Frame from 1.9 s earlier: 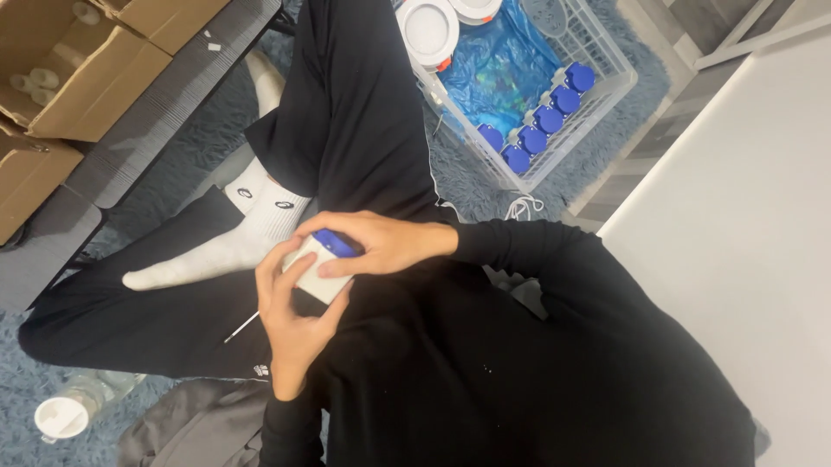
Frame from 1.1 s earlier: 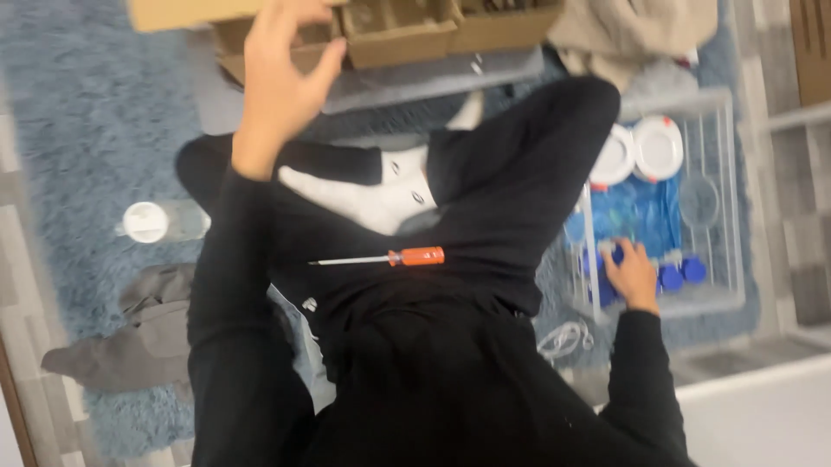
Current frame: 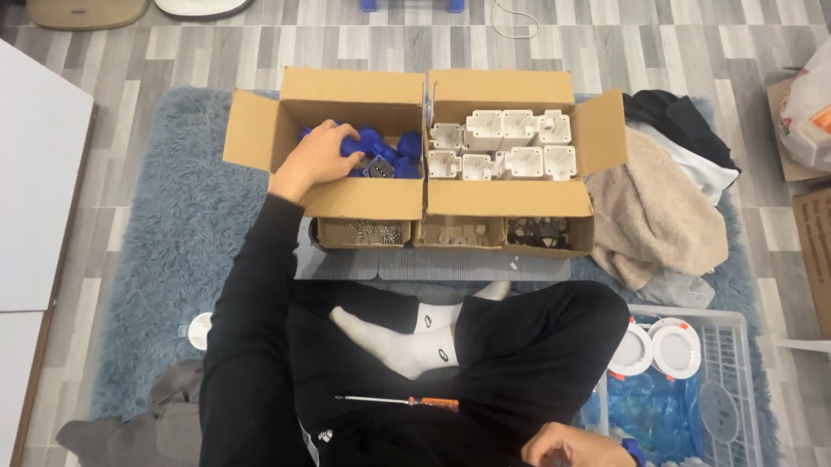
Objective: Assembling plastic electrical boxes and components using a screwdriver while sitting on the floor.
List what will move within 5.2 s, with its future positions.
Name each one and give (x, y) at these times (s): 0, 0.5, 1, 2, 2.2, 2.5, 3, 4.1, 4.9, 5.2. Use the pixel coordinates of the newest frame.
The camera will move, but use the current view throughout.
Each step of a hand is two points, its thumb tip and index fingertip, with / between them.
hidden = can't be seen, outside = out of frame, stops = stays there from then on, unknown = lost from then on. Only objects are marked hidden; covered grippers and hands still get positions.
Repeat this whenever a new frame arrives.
blue socket cover with black insert: (348, 145) (381, 231) (422, 278) (434, 271) (435, 273) (436, 269) (426, 264) (426, 264) (437, 266) (437, 269)
black rubber gasket: hidden hidden hidden hidden hidden (533, 221) (471, 282) (444, 293) (438, 265) (439, 268)
left hand: (357, 156)/(354, 140) (367, 230)/(396, 204) (436, 299)/(427, 264) (436, 284)/(438, 284) (441, 284)/(440, 285) (443, 285)/(439, 284) (456, 306)/(447, 276) (432, 292)/(437, 295) (426, 268)/(432, 268) (426, 270)/(433, 270)
right hand: outside (549, 300)/(546, 290) (515, 218)/(526, 229) (533, 227)/(545, 216) (531, 230)/(533, 212) (544, 231)/(540, 224) (499, 280)/(500, 274) (458, 295)/(453, 294) (453, 267)/(447, 264) (451, 271)/(446, 268)

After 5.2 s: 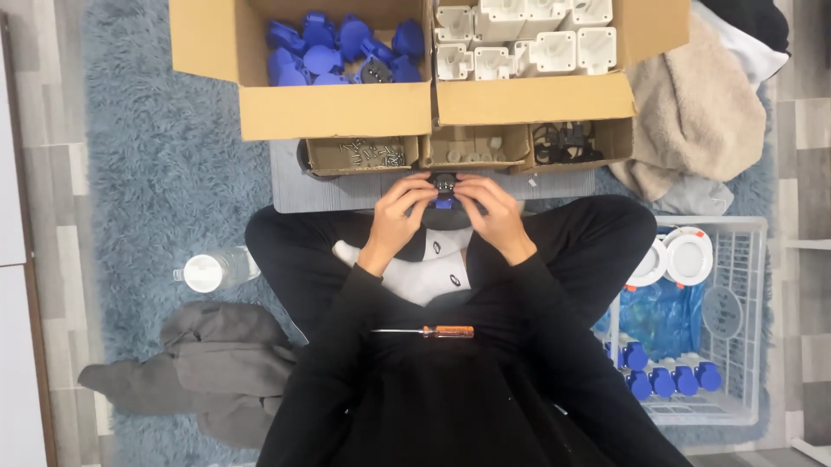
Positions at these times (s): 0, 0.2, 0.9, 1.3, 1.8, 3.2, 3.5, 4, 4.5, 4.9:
blue socket cover with black insert: (444, 191) (445, 191) (446, 194) (446, 194) (441, 194) (413, 215) (409, 214) (441, 273) (456, 319) (454, 350)
black rubber gasket: (444, 189) (445, 189) (445, 192) (446, 191) (442, 192) (417, 211) (415, 211) hidden hidden hidden
white plastic socket housing: (501, 13) (501, 13) (501, 13) (501, 13) hidden outside (505, 90) (459, 260) (463, 302) (456, 326)
left hand: (430, 193)/(438, 193) (433, 194)/(439, 196) (435, 202)/(436, 205) (446, 219)/(438, 190) (451, 213)/(429, 175) (423, 240)/(403, 200) (422, 233)/(401, 189) (451, 301)/(429, 243) (460, 344)/(457, 297) (456, 346)/(454, 285)
right hand: (458, 192)/(453, 189) (457, 193)/(453, 192) (461, 201)/(458, 201) (459, 200)/(455, 199) (457, 201)/(454, 201) (491, 15)/(513, 13) (501, 108)/(524, 92) (449, 293)/(461, 258) (453, 323)/(485, 277) (448, 354)/(481, 320)

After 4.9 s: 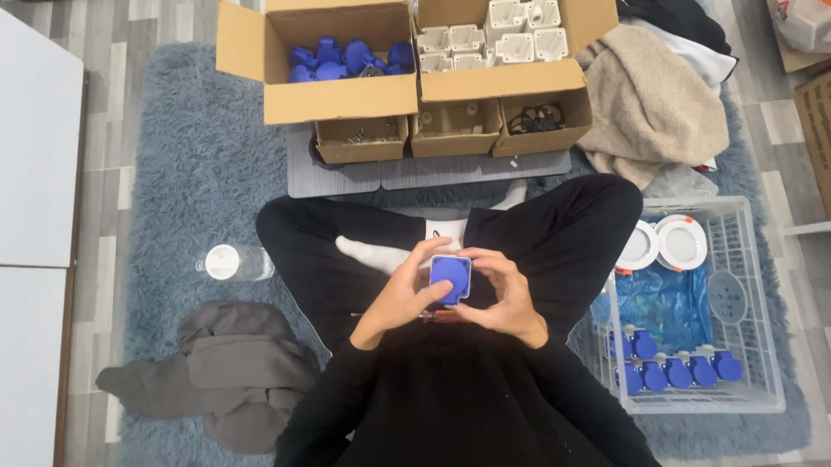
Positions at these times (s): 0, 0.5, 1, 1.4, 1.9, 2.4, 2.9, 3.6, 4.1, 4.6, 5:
blue socket cover with black insert: (449, 278) (434, 295) (432, 299) (436, 296) (439, 284) (417, 249) (413, 263) (402, 263) (404, 269) (399, 264) (397, 269)
white plastic socket housing: (453, 274) (443, 287) (446, 291) (448, 286) (452, 275) (429, 238) (428, 247) (418, 253) stops
small white threaded plug: hidden hidden hidden hidden hidden hidden hidden hidden hidden (446, 119) (440, 268)
left hand: (453, 287)/(450, 240) (436, 302)/(438, 266) (436, 307)/(440, 273) (437, 306)/(440, 269) (441, 292)/(444, 260) (420, 255)/(417, 227) (432, 266)/(417, 230) (402, 258)/(409, 246) (404, 262)/(412, 249) (397, 257)/(409, 245) (391, 254)/(402, 246)
right hand: (448, 306)/(475, 262) outside outside outside outside outside (455, 421)/(439, 397) (426, 119)/(428, 115) (444, 118)/(454, 109) (444, 123)/(440, 111) (438, 277)/(442, 268)

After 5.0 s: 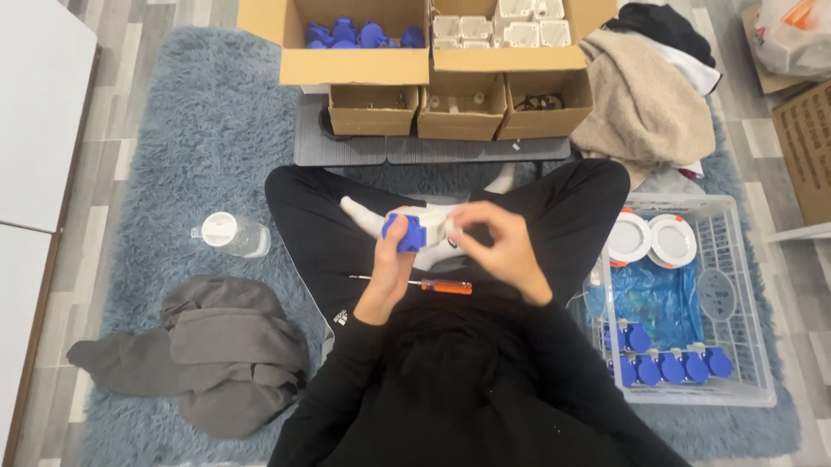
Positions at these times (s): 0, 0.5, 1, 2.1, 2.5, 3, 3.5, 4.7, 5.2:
blue socket cover with black insert: (405, 233) (416, 240) (430, 252) (409, 219) (406, 207) (419, 157) (425, 151) (430, 218) (430, 218)
white plastic socket housing: (425, 226) (432, 228) (433, 232) (421, 210) (422, 200) (421, 167) (426, 163) (431, 229) (431, 229)
small white threaded plug: (451, 226) (452, 236) (455, 230) (435, 211) (433, 199) hidden hidden hidden hidden
orange-handled screwdriver: (426, 284) (426, 284) (426, 284) (426, 284) (426, 284) (423, 289) (428, 283) (571, 232) (591, 245)
left hand: (401, 216)/(411, 213) (419, 226)/(415, 212) (449, 252)/(432, 222) (414, 210)/(416, 198) (405, 195)/(411, 186) (439, 175)/(413, 146) (442, 170)/(412, 138) (427, 161)/(413, 152) (428, 160)/(414, 148)
right hand: (448, 236)/(453, 226) (454, 243)/(451, 234) (455, 236)/(457, 231) (497, 450)/(499, 441) (475, 397)/(469, 389) (446, 299)/(449, 285) (452, 294)/(449, 280) (597, 224)/(579, 217) (601, 239)/(590, 228)

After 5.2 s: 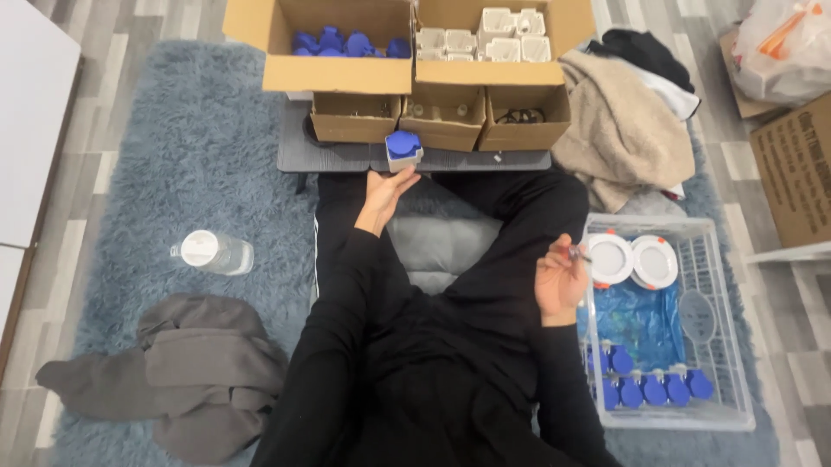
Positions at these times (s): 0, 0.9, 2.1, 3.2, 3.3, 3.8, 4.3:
orange-handled screwdriver: (575, 253) (569, 280) (574, 247) (408, 211) (404, 211) stops
left hand: (416, 168)/(402, 156) (424, 243)/(406, 225) (463, 367)/(478, 363) outside/(528, 438) outside/(547, 441) outside outside
right hand: (585, 248)/(574, 237) (606, 262)/(592, 244) (622, 216)/(618, 185) (412, 217)/(420, 188) (408, 217)/(417, 187) stops

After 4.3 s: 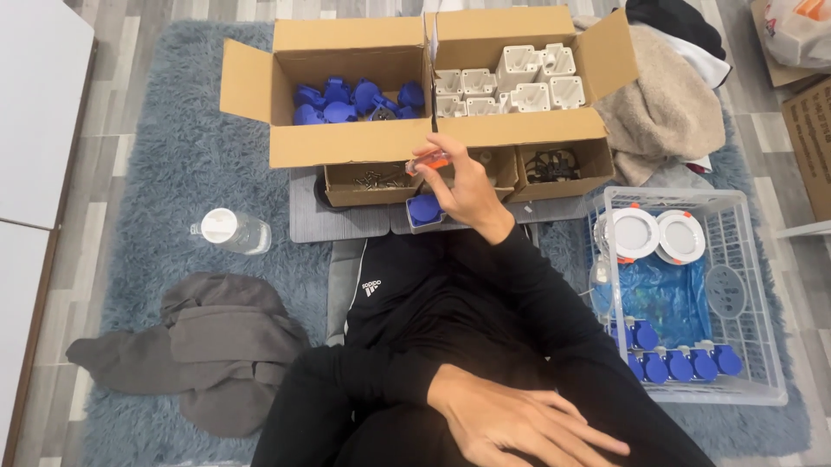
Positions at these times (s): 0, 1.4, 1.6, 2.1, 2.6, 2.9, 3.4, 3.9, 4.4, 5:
blue socket cover with black insert: (425, 209) (425, 209) (425, 209) (425, 209) (425, 209) (425, 209) (425, 209) (429, 179) (437, 185) (433, 187)
white plastic socket housing: (426, 221) (426, 221) (426, 221) (426, 221) (426, 221) (426, 221) (426, 221) (428, 193) (436, 197) (432, 199)
orange-handled screwdriver: (415, 166) (492, 143) (490, 135) (504, 154) (518, 164) (527, 154) (528, 74) (467, 34) (464, 67) (452, 90)
small metal screw: hidden (400, 149) (395, 142) (406, 165) (414, 184) (433, 183) (458, 121) (432, 77) (437, 112) (436, 126)
left hand: (527, 466)/outside (420, 192)/(411, 170) (404, 163)/(388, 134) (405, 167)/(409, 160) (418, 187)/(417, 179) (428, 191)/(432, 178) (461, 154)/(443, 113) (438, 139)/(425, 119) (442, 168)/(433, 146) (439, 179)/(426, 158)
right hand: (419, 170)/(429, 135) (530, 137)/(556, 112) (527, 129)/(553, 105) (551, 146)/(577, 116) (573, 154)/(603, 118) (557, 146)/(596, 96) (553, 54)/outside (474, 29)/outside (466, 63)/(471, 6) (468, 90)/(452, 28)

